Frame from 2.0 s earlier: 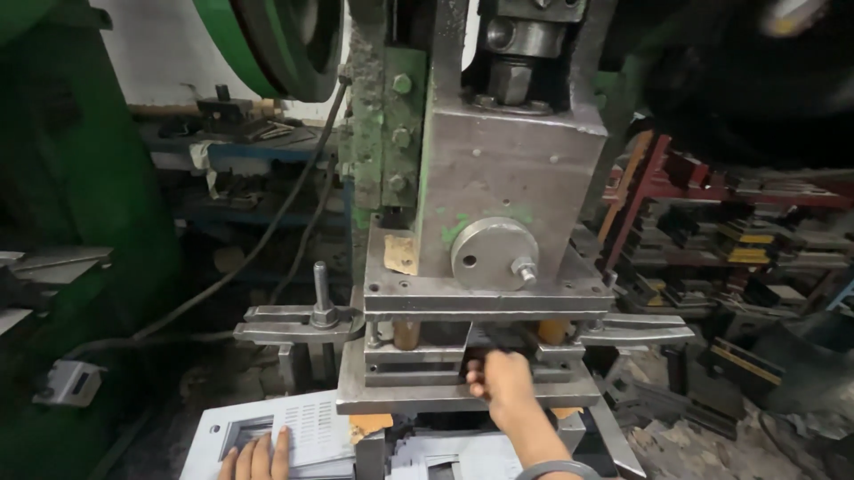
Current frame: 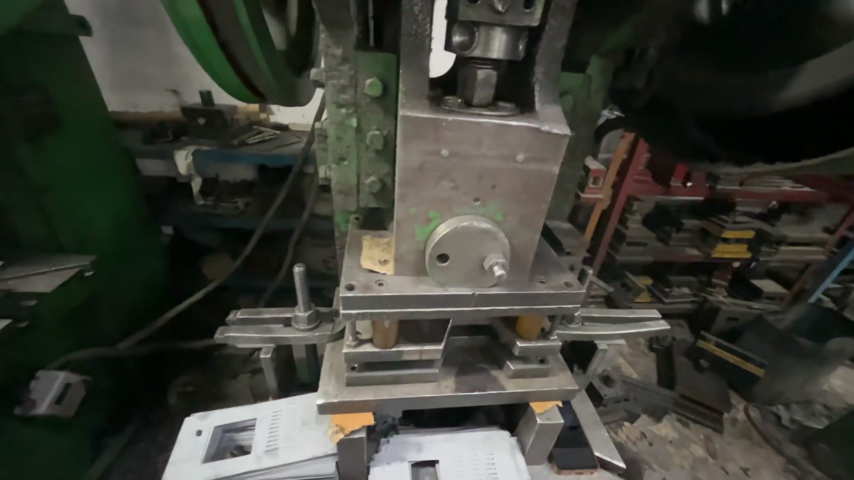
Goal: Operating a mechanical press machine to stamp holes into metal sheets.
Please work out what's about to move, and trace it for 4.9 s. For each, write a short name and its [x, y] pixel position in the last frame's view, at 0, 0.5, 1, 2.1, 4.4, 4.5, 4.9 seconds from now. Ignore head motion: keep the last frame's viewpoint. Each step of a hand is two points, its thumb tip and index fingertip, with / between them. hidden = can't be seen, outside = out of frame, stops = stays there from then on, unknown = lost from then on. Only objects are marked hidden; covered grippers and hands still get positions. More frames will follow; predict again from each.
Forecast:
white slotted metal sheet: hidden [463, 396] [460, 368] [473, 339] hidden hidden [432, 478]
white slotted metal sheet: [256, 436] [256, 436] [256, 436] [256, 436] hidden [425, 479] [476, 346]

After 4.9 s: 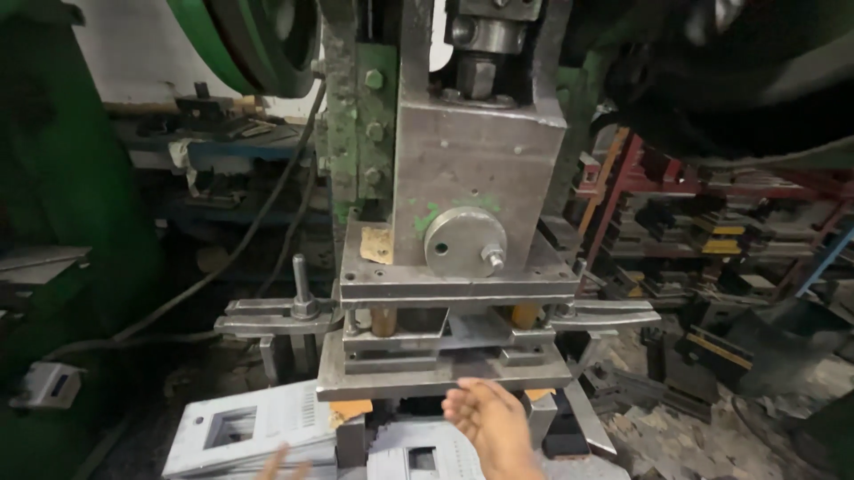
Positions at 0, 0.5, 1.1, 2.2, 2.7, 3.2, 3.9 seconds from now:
white slotted metal sheet: [474, 328] [471, 319] [466, 326] [447, 384] [437, 454] stops
white slotted metal sheet: [256, 424] [256, 424] [256, 424] [256, 424] [260, 454] [428, 449] [471, 325]
left hand: [298, 460]/[299, 442] [262, 444]/[265, 417] [259, 446]/[262, 421] [254, 464]/[253, 446] outside/[221, 464] outside/[339, 456] [266, 473]/[255, 426]
right hand: [478, 380]/[464, 382] [458, 341]/[449, 352] [457, 349]/[449, 345] [475, 408]/[463, 416] unknown

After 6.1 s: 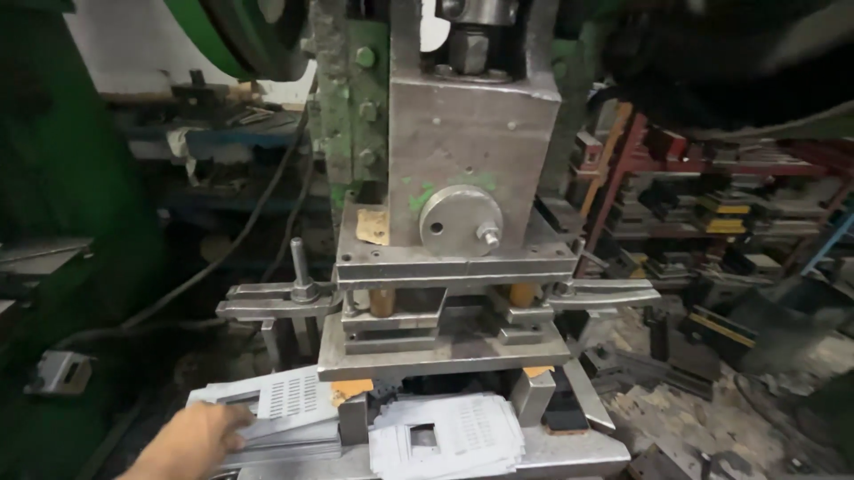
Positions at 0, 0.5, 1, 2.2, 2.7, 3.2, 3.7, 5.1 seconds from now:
white slotted metal sheet: [262, 403] hidden hidden [470, 310] [468, 310] [471, 304] [469, 312] hidden
white slotted metal sheet: hidden [264, 406] [264, 406] [264, 406] [264, 406] [264, 406] [264, 406] [423, 451]

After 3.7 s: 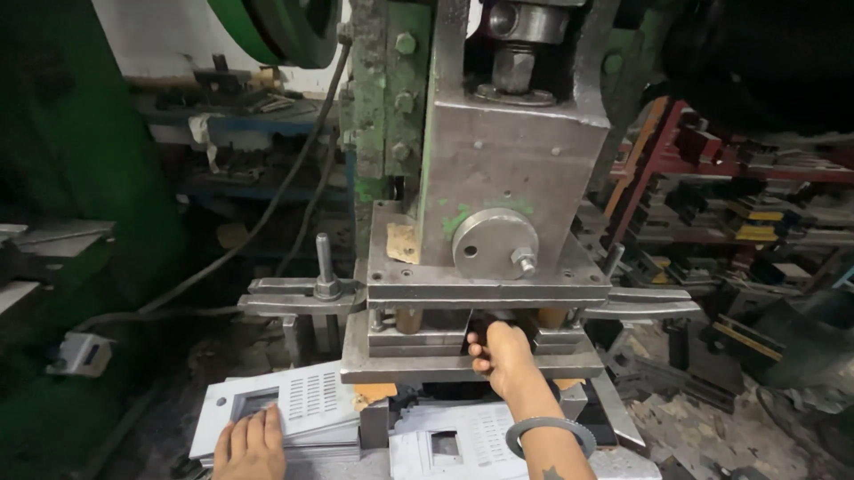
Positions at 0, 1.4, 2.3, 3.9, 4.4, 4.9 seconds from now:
white slotted metal sheet: [494, 319] hidden [460, 451] hidden hidden hidden
white slotted metal sheet: [280, 400] [441, 459] [495, 316] hidden [462, 453] [462, 453]
white slotted metal sheet: hidden [276, 409] [276, 409] [276, 409] [294, 460] [423, 446]
left hand: [272, 438]/[269, 403] [337, 462]/[345, 441] [264, 451]/[262, 409] [275, 450]/[264, 410] [242, 478]/[250, 450] [371, 476]/[370, 444]
right hand: [486, 329]/[477, 327] [528, 464]/[513, 463] [495, 332]/[486, 334] unknown

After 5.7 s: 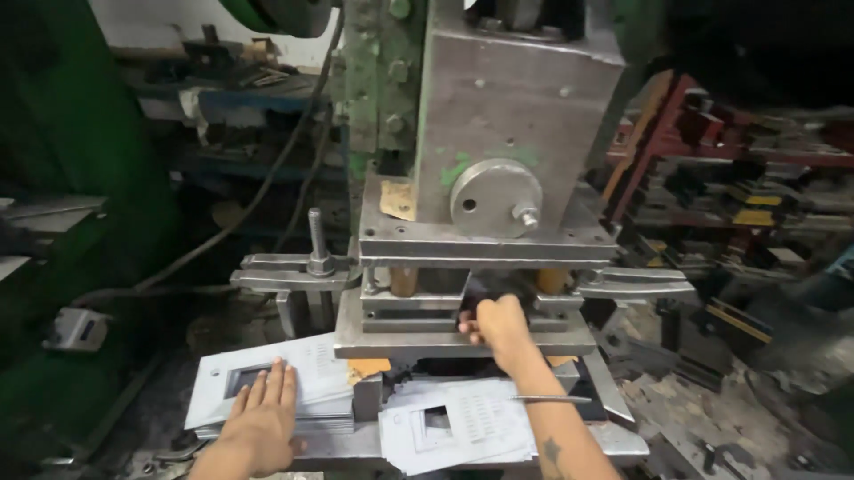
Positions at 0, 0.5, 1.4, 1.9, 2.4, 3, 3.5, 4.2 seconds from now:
white slotted metal sheet: [494, 287] [493, 283] [494, 292] [467, 395] [461, 418] stops
white slotted metal sheet: [272, 376] [272, 376] [272, 376] [278, 361] [361, 437] [493, 304] [496, 285] [494, 283]
left hand: [302, 449]/[287, 369] [301, 450]/[285, 368] [297, 435]/[287, 368] [247, 390]/[266, 352] [344, 458]/[366, 436] [319, 409]/[310, 342] [308, 423]/[311, 360] [308, 427]/[311, 360]
right hand: [482, 307]/[467, 311] [483, 310]/[474, 303] [483, 304]/[474, 298] [492, 431]/[484, 431] unknown

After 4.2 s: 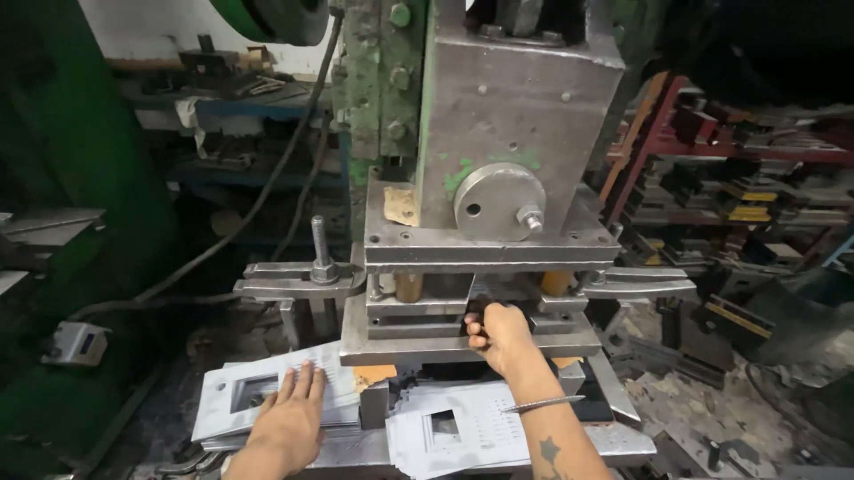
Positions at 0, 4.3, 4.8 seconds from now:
white slotted metal sheet: hidden [280, 402] [443, 442]
left hand: [316, 437]/[316, 369] [265, 446]/[274, 404] outside/[430, 459]
right hand: [485, 313]/[476, 307] outside [476, 465]/[462, 450]

